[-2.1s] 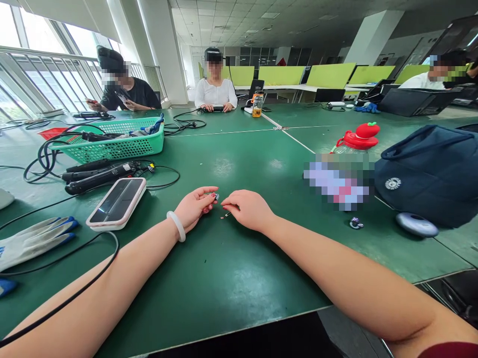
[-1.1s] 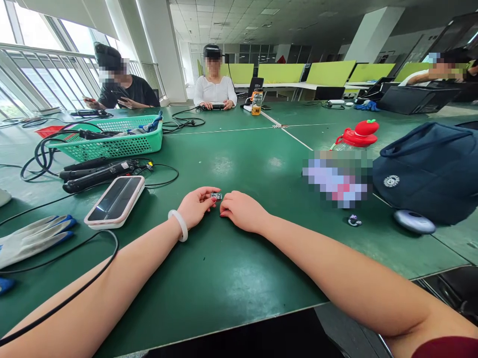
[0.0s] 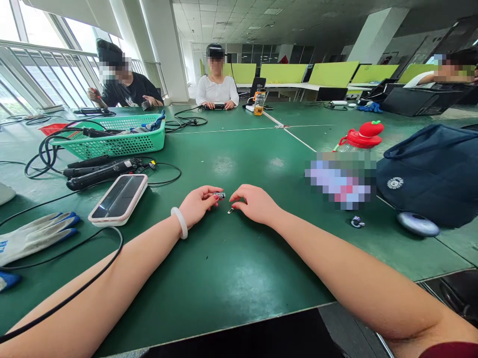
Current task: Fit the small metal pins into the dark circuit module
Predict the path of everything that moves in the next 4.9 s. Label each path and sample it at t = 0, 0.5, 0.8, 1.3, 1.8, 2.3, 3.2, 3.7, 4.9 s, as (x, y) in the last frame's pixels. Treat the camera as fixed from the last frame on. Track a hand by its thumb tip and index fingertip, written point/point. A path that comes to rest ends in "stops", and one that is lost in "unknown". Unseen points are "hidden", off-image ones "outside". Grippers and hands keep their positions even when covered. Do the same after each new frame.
small dark circuit module: (220, 196) (223, 198) (223, 199) (223, 200) (225, 205) (224, 204) (223, 198) (217, 197) hidden
left hand: (222, 196)/(224, 192) (224, 201)/(226, 196) (226, 202)/(226, 196) (225, 203)/(226, 196) (228, 210)/(228, 203) (228, 210)/(228, 204) (225, 199)/(229, 194) (221, 198)/(224, 191) (170, 189)/(167, 185)
right hand: (233, 204)/(231, 204) (234, 208)/(234, 212) (236, 207)/(235, 212) (238, 201)/(240, 207) (233, 198)/(231, 202) (232, 200)/(230, 204) (225, 203)/(229, 201) (224, 203)/(228, 201) (241, 194)/(237, 196)

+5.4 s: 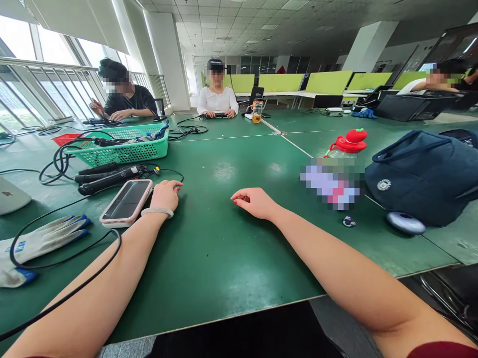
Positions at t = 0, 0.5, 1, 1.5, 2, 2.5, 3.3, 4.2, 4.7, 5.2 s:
left hand: (177, 188)/(182, 185) (217, 200)/(225, 195) (215, 200)/(219, 200) (217, 196)/(219, 196) (216, 196)/(218, 198) (221, 203)/(223, 195) (224, 206)/(226, 197) (226, 208)/(227, 187) (224, 209)/(228, 188) (224, 210)/(229, 193)
right hand: (235, 201)/(232, 202) (229, 216)/(226, 208) (220, 220)/(220, 210) (222, 216)/(217, 204) (226, 213)/(224, 214) (230, 198)/(229, 203) (225, 202)/(227, 203) (230, 201)/(228, 197) (227, 204)/(224, 197) (226, 206)/(222, 201)

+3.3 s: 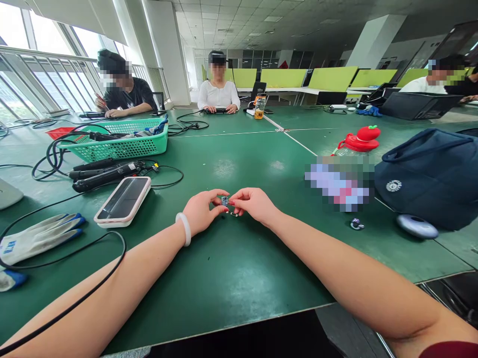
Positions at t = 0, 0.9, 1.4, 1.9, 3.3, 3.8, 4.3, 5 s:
small dark circuit module: (224, 201) (225, 203) (225, 203) (222, 207) (215, 197) (216, 199) (218, 199) (220, 201)
left hand: (227, 207)/(228, 197) (228, 209)/(229, 186) (227, 210)/(231, 187) (226, 211)/(232, 193) (218, 199)/(224, 192) (217, 200)/(223, 196) (221, 201)/(223, 197) (222, 202)/(224, 199)

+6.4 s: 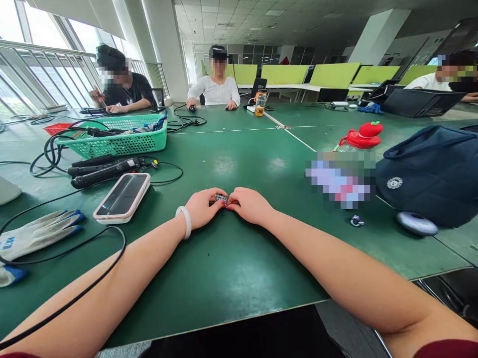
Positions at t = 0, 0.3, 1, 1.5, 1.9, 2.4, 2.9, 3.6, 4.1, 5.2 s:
right hand: (227, 206)/(230, 208) (227, 205)/(230, 207) (228, 205)/(231, 206) (227, 202)/(231, 204) (228, 201)/(230, 204) (229, 200)/(230, 205) (230, 203)/(231, 206) (228, 200)/(226, 204) (225, 207)/(225, 208) (227, 196)/(227, 198)

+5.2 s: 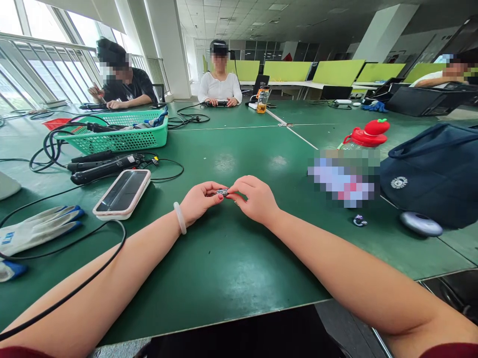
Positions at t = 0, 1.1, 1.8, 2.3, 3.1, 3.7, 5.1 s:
left hand: (228, 196)/(228, 191) (228, 202)/(228, 194) (229, 204)/(228, 196) (230, 205)/(228, 199) (228, 199)/(229, 193) (231, 198)/(237, 193) (175, 181)/(179, 181)
right hand: (229, 193)/(228, 195) (237, 208)/(237, 210) (240, 199)/(240, 203) (233, 195)/(231, 200) (229, 197)/(230, 195) (222, 205)/(230, 204) (236, 194)/(237, 200)

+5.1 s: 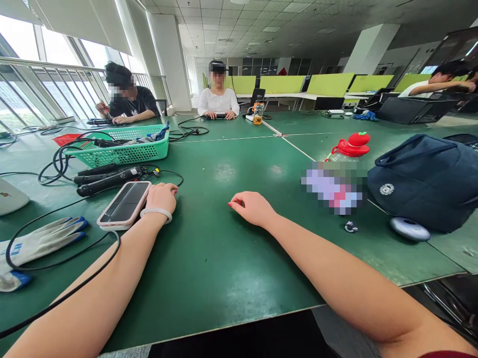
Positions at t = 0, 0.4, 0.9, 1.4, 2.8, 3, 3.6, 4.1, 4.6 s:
left hand: (175, 192)/(179, 191) (191, 190)/(194, 188) (215, 199)/(220, 198) (216, 201)/(220, 198) (226, 216)/(230, 194) (225, 214)/(230, 196) (219, 206)/(222, 203) (220, 210)/(224, 205) (226, 217)/(227, 209)
right hand: (231, 203)/(233, 209) (227, 214)/(228, 215) (224, 220)/(221, 209) (227, 213)/(227, 212) (222, 207)/(229, 215) (225, 205)/(227, 214) (226, 211)/(228, 214) (234, 204)/(233, 210) (225, 209)/(223, 212)

